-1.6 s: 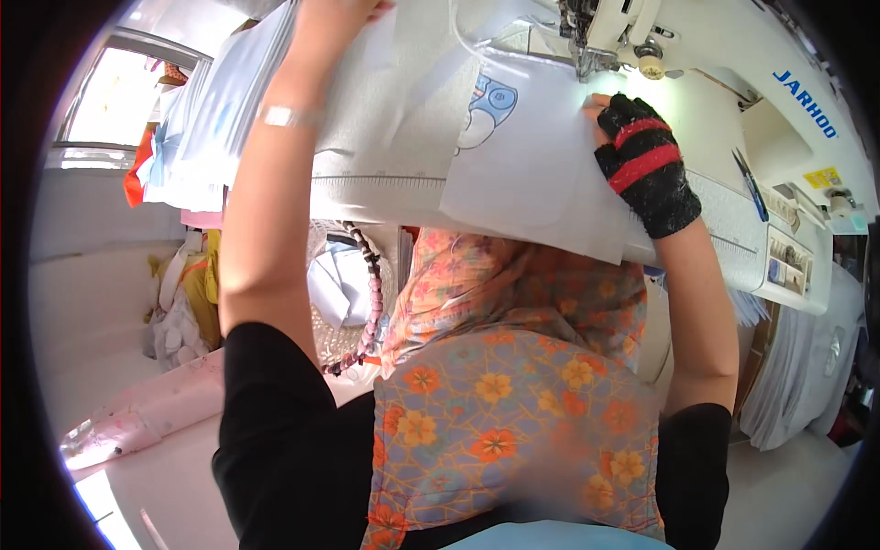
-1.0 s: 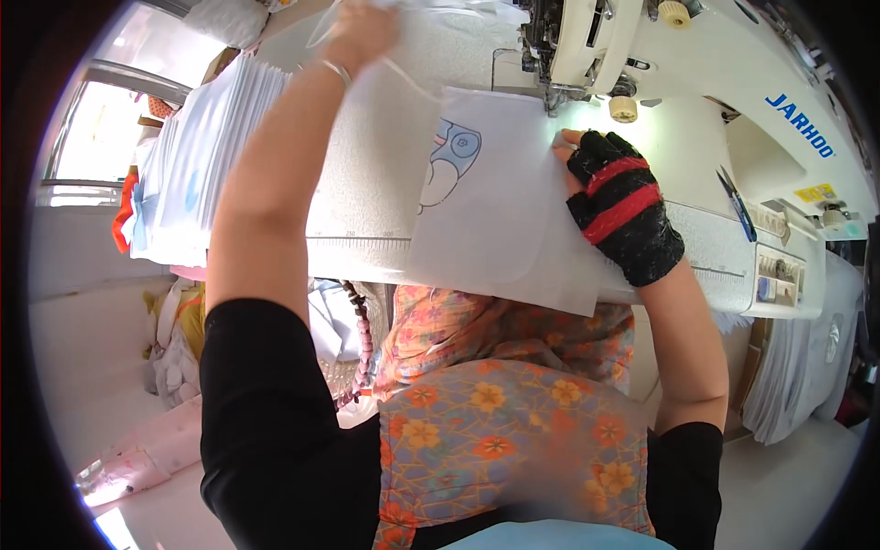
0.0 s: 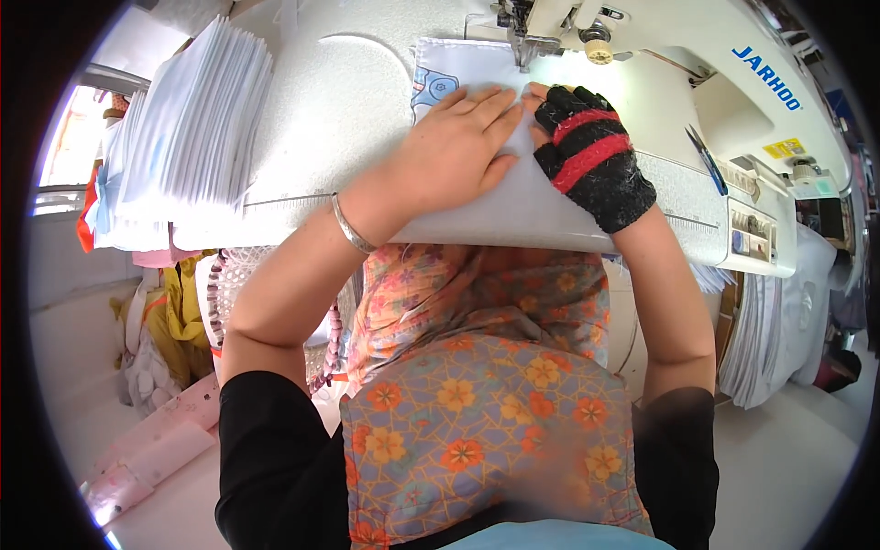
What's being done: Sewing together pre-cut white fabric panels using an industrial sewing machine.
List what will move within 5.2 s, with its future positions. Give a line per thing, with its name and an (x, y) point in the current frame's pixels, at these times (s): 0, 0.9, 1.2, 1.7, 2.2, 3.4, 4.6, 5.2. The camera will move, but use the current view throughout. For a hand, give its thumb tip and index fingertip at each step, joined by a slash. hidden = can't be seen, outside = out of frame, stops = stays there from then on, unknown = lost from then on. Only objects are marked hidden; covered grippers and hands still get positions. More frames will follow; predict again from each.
white fabric panel with blue cartoon print: (495, 144) (465, 57) (444, 58) (429, 63) (433, 44) outside (331, 47) (329, 53)
blue thread snips: (707, 161) (707, 161) (707, 161) (707, 161) (707, 161) (707, 161) (493, 121) (487, 81)
left hand: (505, 154)/(519, 107) (475, 101)/(509, 79) (483, 108)/(507, 83) (500, 129)/(515, 103) (496, 101)/(513, 77) outside (321, 68)/(334, 44) (320, 73)/(335, 48)
right hand: (544, 128)/(531, 108) (529, 141)/(525, 96) (535, 129)/(529, 91) (542, 125)/(529, 96) (539, 124)/(532, 93) (549, 112)/(539, 99) (504, 120)/(518, 103) (471, 95)/(494, 70)

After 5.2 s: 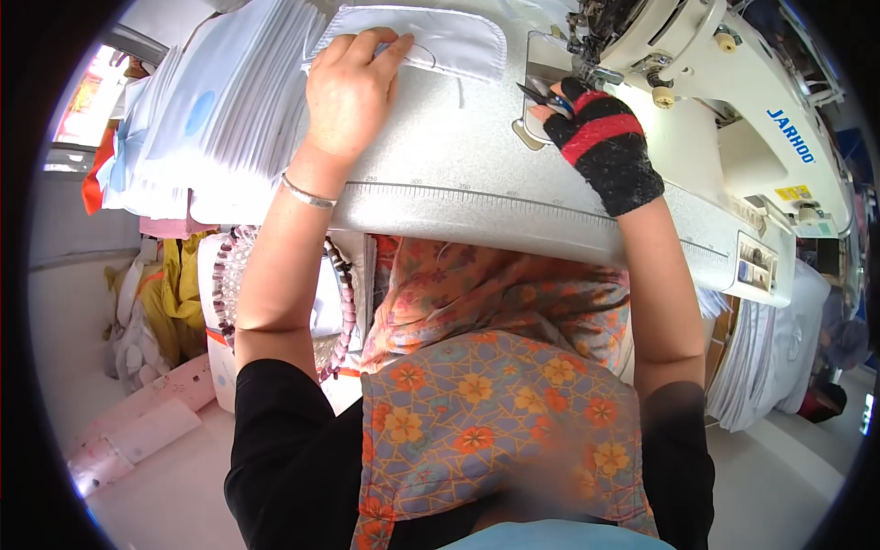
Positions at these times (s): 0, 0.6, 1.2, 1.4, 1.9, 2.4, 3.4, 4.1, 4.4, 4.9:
white fabric panel with blue cartoon print: (413, 43) (340, 90) (303, 295) (309, 291) (312, 292) (303, 287) (308, 307) (308, 307) hidden hidden
white fabric panel with blue circle: (206, 89) (206, 89) hidden hidden hidden hidden (200, 64) (432, 86) (495, 175) (492, 182)
blue thread snips: (549, 100) (630, 160) (669, 163) (673, 162) (690, 169) (679, 166) (711, 165) (712, 181) (713, 189) (713, 189)
left hand: (388, 61)/(409, 39) (282, 111)/(281, 107) (285, 303)/(280, 294) (334, 303)/(319, 294) (330, 314)/(326, 316) (319, 299)/(319, 303) (219, 82)/(214, 84) (442, 123)/(468, 87) (543, 172)/(527, 171) (543, 151)/(549, 130)
right hand: (531, 110)/(550, 90) (626, 172)/(637, 158) (660, 174)/(672, 157) (665, 174)/(676, 160) (681, 181)/(689, 167) (671, 181)/(681, 163) (708, 176)/(710, 160) (693, 182)/(692, 161) (578, 208)/(561, 182) (579, 179)/(569, 148)

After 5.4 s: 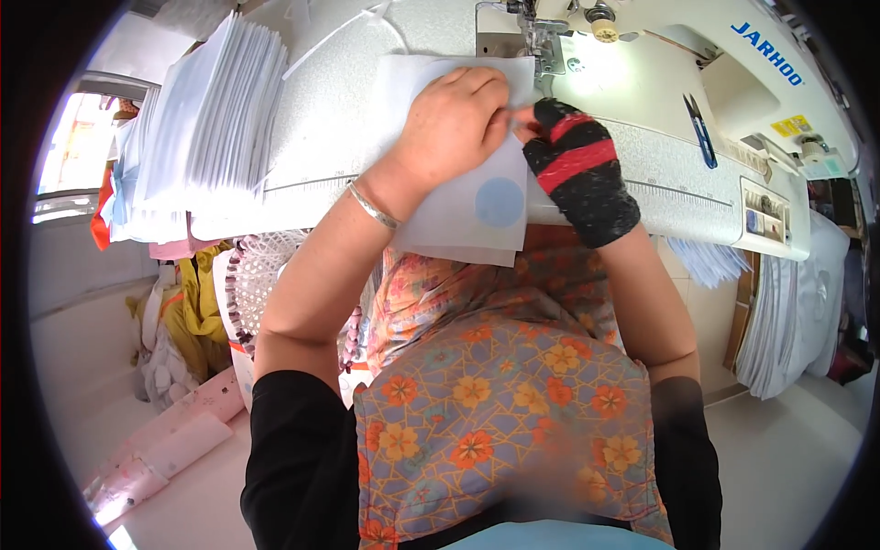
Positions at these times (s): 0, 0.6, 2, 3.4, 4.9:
white fabric panel with blue circle: (454, 161) (453, 164) (454, 175) (473, 149) (454, 38)
left hand: (500, 113)/(502, 93) (502, 68)/(499, 59) (493, 105)/(494, 76) (538, 120)/(530, 67) (498, 79)/(517, 65)
right hand: (519, 131)/(520, 115) (520, 139)/(513, 129) (549, 224)/(527, 212) (565, 89)/(544, 64) (548, 117)/(528, 85)

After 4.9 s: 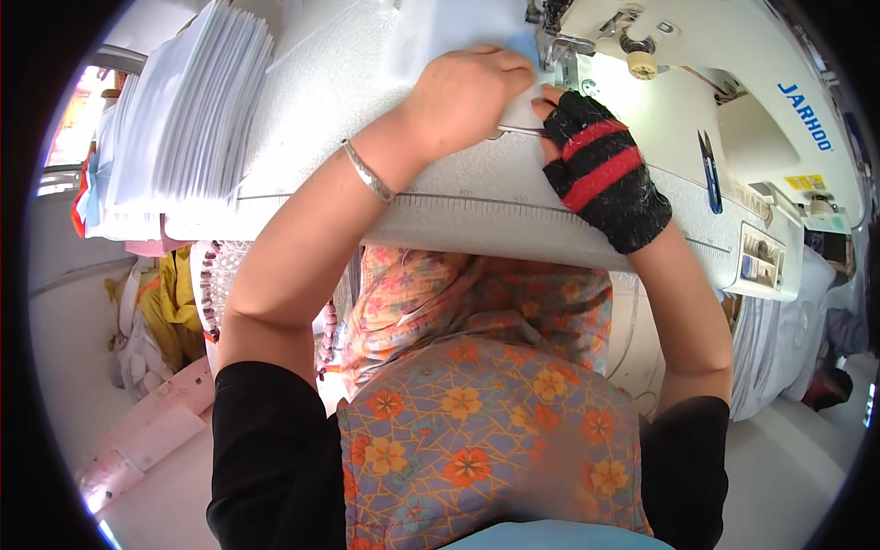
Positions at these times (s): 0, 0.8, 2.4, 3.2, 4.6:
white fabric panel with blue circle: (461, 41) (463, 23) (448, 140) (453, 133) (447, 56)
right hand: (553, 140)/(536, 103) (553, 141)/(540, 110) (568, 128)/(545, 112) (573, 162)/(552, 126) (557, 128)/(555, 93)

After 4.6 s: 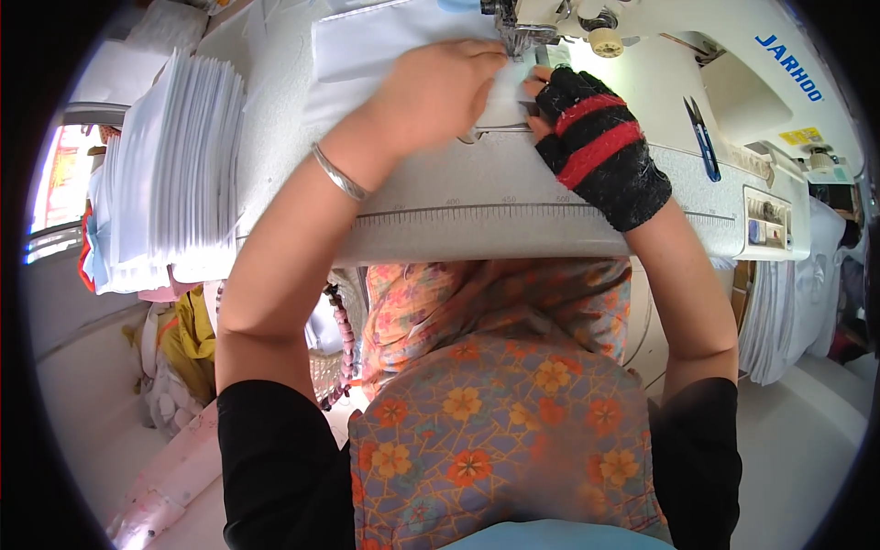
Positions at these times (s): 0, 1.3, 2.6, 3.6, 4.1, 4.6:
white fabric panel with blue circle: (413, 66) (488, 157) (478, 134) (444, 47) (411, 61) (405, 55)
left hand: (478, 76)/(494, 58) (501, 164)/(516, 100) (494, 155)/(517, 103) (473, 101)/(496, 74) (482, 120)/(499, 82) (493, 124)/(503, 100)
right hand: (537, 119)/(528, 84) (550, 139)/(529, 112) (559, 140)/(535, 107) (527, 150)/(513, 97) (531, 135)/(520, 89) (543, 128)/(525, 98)

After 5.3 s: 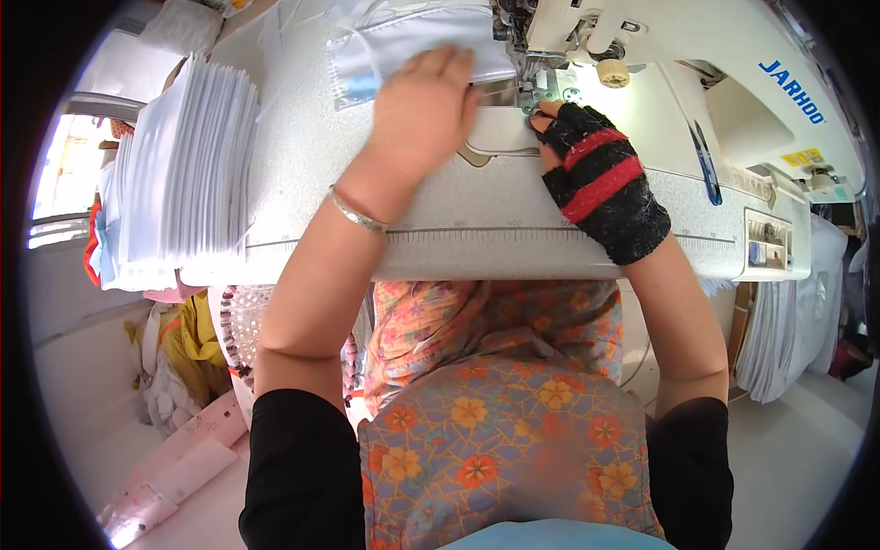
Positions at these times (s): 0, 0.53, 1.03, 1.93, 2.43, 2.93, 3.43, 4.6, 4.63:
white fabric panel with blue circle: (413, 55) (425, 30) outside (303, 346) (296, 346) (296, 346) (296, 346) hidden hidden
plain white fabric panel: hidden hidden hidden hidden hidden (144, 185) (151, 146) (445, 208) (450, 209)
left hand: (475, 98)/(489, 73) (424, 60)/(434, 50) outside (288, 359)/(283, 343) (286, 309)/(283, 305) (183, 163)/(177, 162) (158, 160)/(160, 143) (510, 180)/(510, 130) (514, 181)/(513, 130)
right hand: (549, 147)/(534, 121) (548, 153)/(535, 124) (543, 151)/(530, 125) (572, 115)/(553, 99) (586, 125)/(567, 106) (564, 135)/(548, 120) (559, 139)/(543, 125) (559, 159)/(533, 150) (562, 153)/(536, 141)

